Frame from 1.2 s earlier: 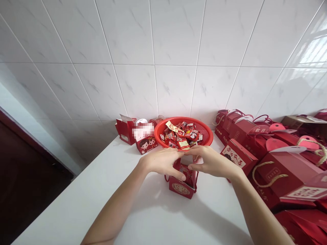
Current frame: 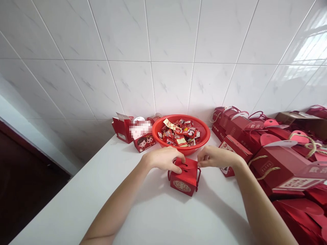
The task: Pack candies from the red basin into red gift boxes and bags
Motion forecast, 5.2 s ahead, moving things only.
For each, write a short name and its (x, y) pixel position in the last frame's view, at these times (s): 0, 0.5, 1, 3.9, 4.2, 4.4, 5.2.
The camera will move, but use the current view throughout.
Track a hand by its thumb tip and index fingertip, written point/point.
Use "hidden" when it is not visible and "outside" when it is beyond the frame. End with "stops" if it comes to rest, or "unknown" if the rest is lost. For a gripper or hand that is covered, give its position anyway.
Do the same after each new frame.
small red gift box with cord handles: (184, 177) (182, 176) (186, 166) hidden hidden hidden hidden
red and white cartoon couple gift box: (143, 137) (143, 137) (143, 137) (145, 138) (143, 137) (140, 140) (175, 170)
left hand: (181, 173)/(183, 166) (181, 176)/(180, 167) (193, 147)/(195, 132) (139, 138)/(140, 138) (137, 126)/(138, 125) (132, 125)/(131, 123) (171, 142)/(173, 139)
right hand: (197, 167)/(201, 171) (200, 170)/(197, 165) (191, 147)/(195, 146) (266, 83)/(263, 85) (190, 127)/(188, 133) (183, 135)/(181, 139) (184, 130)/(183, 131)

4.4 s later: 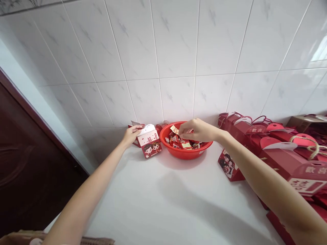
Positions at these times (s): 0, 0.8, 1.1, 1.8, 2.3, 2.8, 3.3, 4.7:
red and white cartoon couple gift box: (150, 144) (179, 170) stops
handful of candies with large red snack packet: hidden hidden hidden hidden (186, 133) (185, 130) (198, 128) (199, 129)
left hand: (143, 130)/(143, 129) (174, 143)/(176, 141) (174, 143)/(177, 143) (179, 150)/(180, 149) (182, 131)/(185, 132) (183, 132)/(182, 123) (182, 151)/(188, 149) (182, 135)/(180, 139)
right hand: (182, 137)/(181, 140) (187, 134)/(186, 135) (189, 137)/(185, 136) (190, 144)/(186, 143) (188, 133)/(188, 133) (188, 129)/(188, 127) (196, 124)/(198, 124) (198, 125)/(199, 125)

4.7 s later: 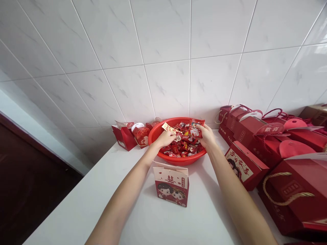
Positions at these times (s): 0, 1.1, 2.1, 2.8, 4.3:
handful of candies with large red snack packet: (196, 130) (196, 131) (195, 131) (191, 131) (205, 126)
left hand: (175, 136)/(173, 141) (182, 135)/(180, 137) (179, 149)/(184, 150) (182, 131)/(183, 127) (164, 164)/(162, 160)
right hand: (195, 124)/(196, 124) (194, 126)/(195, 125) (192, 126)/(194, 125) (187, 130)/(189, 126) (194, 130)/(196, 121)

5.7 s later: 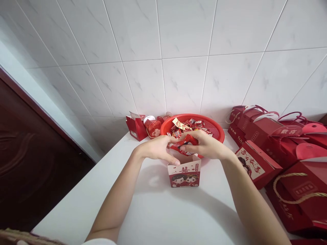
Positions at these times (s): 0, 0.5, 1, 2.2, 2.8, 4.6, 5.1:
handful of candies with large red snack packet: (185, 144) (184, 156) hidden hidden hidden hidden hidden
left hand: (180, 165)/(182, 146) (179, 167)/(185, 148) (178, 158)/(190, 144) (178, 156)/(175, 153) (186, 158)/(181, 154) (170, 160)/(173, 156) unknown
right hand: (181, 147)/(182, 147) (184, 161)/(177, 158) (190, 143)/(187, 145) (194, 155)/(201, 158) (196, 155)/(201, 156) outside unknown

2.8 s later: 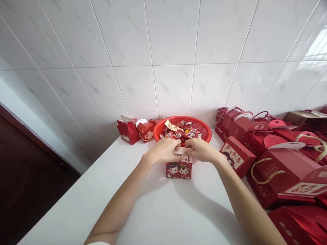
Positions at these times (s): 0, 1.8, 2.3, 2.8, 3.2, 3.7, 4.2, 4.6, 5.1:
red gift box with oval window: (128, 131) (128, 131) (128, 131) (128, 131) (127, 132) (131, 143) (174, 164) stops
left hand: (179, 156)/(174, 152) (164, 156)/(167, 154) unknown
right hand: (188, 152)/(192, 152) (300, 114)/(305, 132) unknown

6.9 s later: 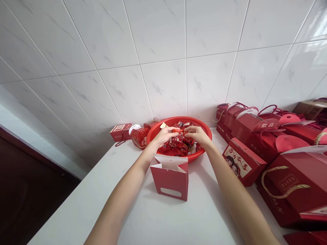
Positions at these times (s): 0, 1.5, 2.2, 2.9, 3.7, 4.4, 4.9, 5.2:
handful of red wrapped candies: (182, 135) (184, 136) (183, 135) (186, 135) (188, 132) (192, 128) stops
small red wrapped candy: hidden hidden hidden hidden hidden hidden (180, 151) (174, 132)
left hand: (182, 134)/(182, 131) (183, 140)/(183, 132) (183, 135)/(182, 131) (172, 141)/(176, 139) unknown
right hand: (185, 136)/(184, 132) (180, 130)/(182, 132) (182, 135)/(183, 130) (182, 130)/(187, 130) (186, 132)/(189, 129) (189, 127)/(189, 126) stops

